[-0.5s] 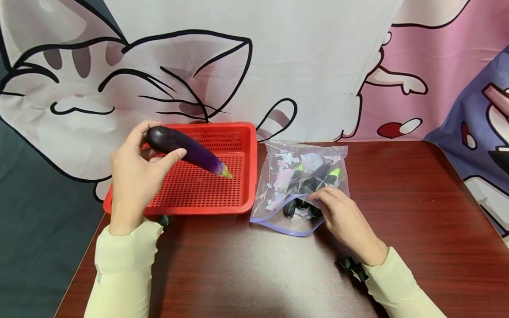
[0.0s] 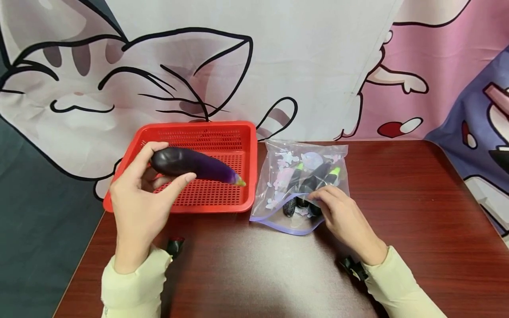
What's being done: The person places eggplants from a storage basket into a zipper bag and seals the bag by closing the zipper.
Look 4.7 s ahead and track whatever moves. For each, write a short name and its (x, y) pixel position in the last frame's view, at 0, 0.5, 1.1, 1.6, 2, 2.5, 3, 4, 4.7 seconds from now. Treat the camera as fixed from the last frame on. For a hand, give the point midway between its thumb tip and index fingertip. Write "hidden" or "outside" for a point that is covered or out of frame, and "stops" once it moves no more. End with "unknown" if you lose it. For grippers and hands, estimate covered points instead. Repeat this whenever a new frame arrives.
purple eggplant: (196, 164) (221, 186) (247, 208) (255, 225) (269, 232) (275, 231) (276, 235) (278, 216) (286, 211)
left hand: (182, 161) (205, 185) (231, 215) (238, 240) (256, 248) (264, 252) (267, 256) (268, 233) (278, 229)

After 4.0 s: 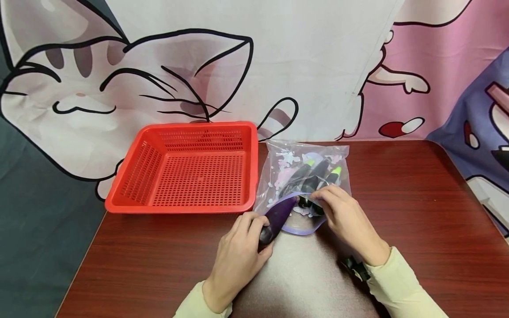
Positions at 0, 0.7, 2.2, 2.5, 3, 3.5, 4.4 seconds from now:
purple eggplant: (279, 216) (286, 211) (300, 198) (302, 195) (305, 193) (307, 192) (305, 182)
left hand: (269, 233) (279, 229) (294, 219) (293, 215) (295, 211) (295, 212) (280, 229)
right hand: (315, 201) (315, 201) (316, 200) (316, 200) (315, 200) (315, 201) (325, 215)

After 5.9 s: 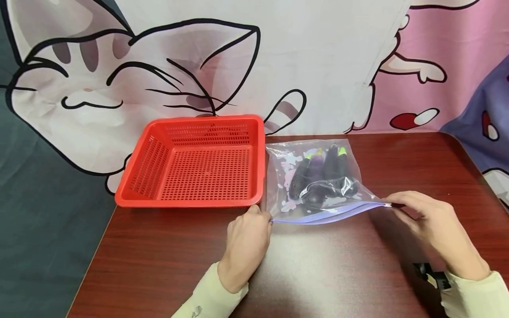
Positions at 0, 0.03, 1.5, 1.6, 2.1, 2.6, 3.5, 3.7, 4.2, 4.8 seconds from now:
left hand: (269, 225) (268, 226) (379, 198) (379, 198) (377, 199) (369, 198) (364, 196) (362, 196) (361, 195) (360, 199)
right hand: (386, 206) (387, 207) (394, 198) (394, 198) (392, 198) (393, 200) (389, 200) stops

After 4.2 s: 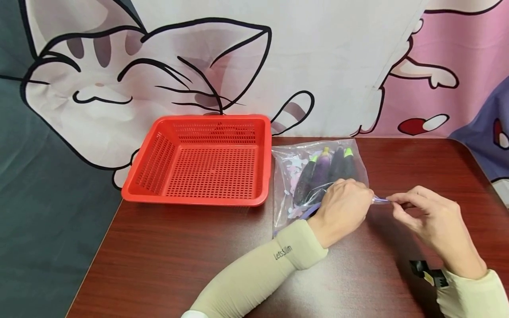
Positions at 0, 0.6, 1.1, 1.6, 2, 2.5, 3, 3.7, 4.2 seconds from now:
left hand: (367, 199) (366, 203) (360, 203) (357, 202) (354, 203) (352, 202) (351, 202) (347, 204) (342, 205)

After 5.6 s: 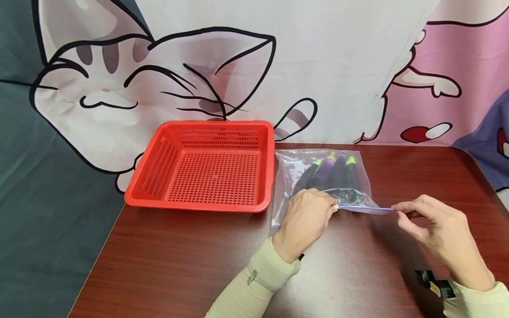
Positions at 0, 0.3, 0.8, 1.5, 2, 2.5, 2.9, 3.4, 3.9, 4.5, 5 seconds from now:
left hand: (335, 214) (333, 213) (331, 211) (328, 209) (326, 208) (324, 207) (323, 208) (319, 207) (319, 208) (317, 208) (313, 208)

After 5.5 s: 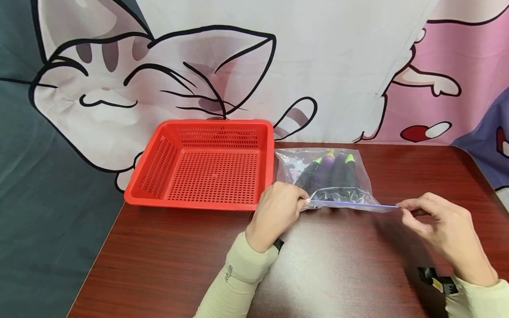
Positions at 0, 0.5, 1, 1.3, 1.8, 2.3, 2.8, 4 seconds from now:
left hand: (308, 202) (303, 201) (302, 200) (301, 199) (299, 200) (296, 199) (294, 199) (286, 197)

